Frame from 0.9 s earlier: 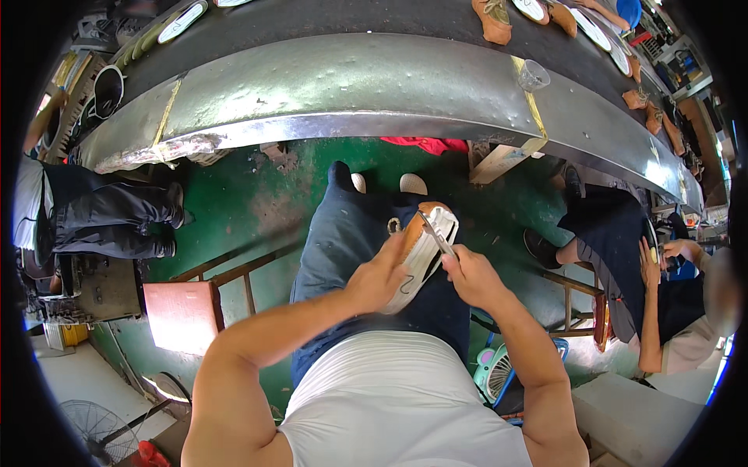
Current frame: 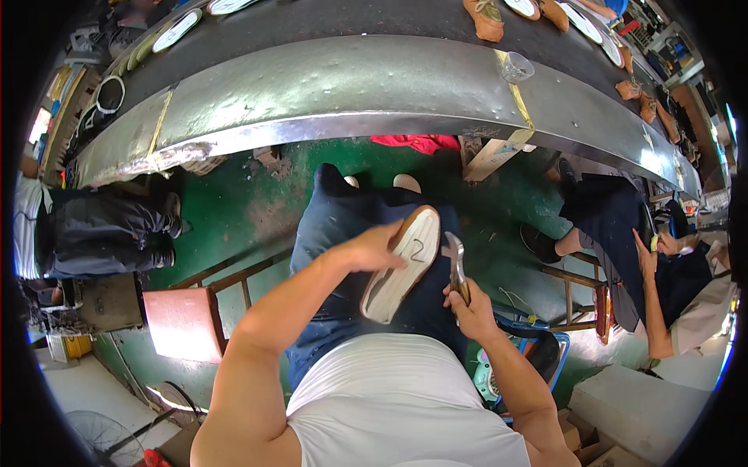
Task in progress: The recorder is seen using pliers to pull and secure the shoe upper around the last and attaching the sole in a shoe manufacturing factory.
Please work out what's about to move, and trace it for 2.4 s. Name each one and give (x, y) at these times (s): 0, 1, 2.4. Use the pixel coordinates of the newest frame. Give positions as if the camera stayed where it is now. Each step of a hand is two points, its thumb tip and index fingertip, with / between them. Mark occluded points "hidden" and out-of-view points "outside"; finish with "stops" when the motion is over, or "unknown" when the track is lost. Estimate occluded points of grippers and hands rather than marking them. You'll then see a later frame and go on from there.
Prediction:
metal lasting pliers: (457, 270) (436, 253) (453, 262)
left hand: (406, 264)/(412, 225) (393, 232)/(384, 247) (418, 243)/(412, 239)
right hand: (451, 293)/(450, 288) (443, 275)/(447, 278) (454, 276)/(461, 284)

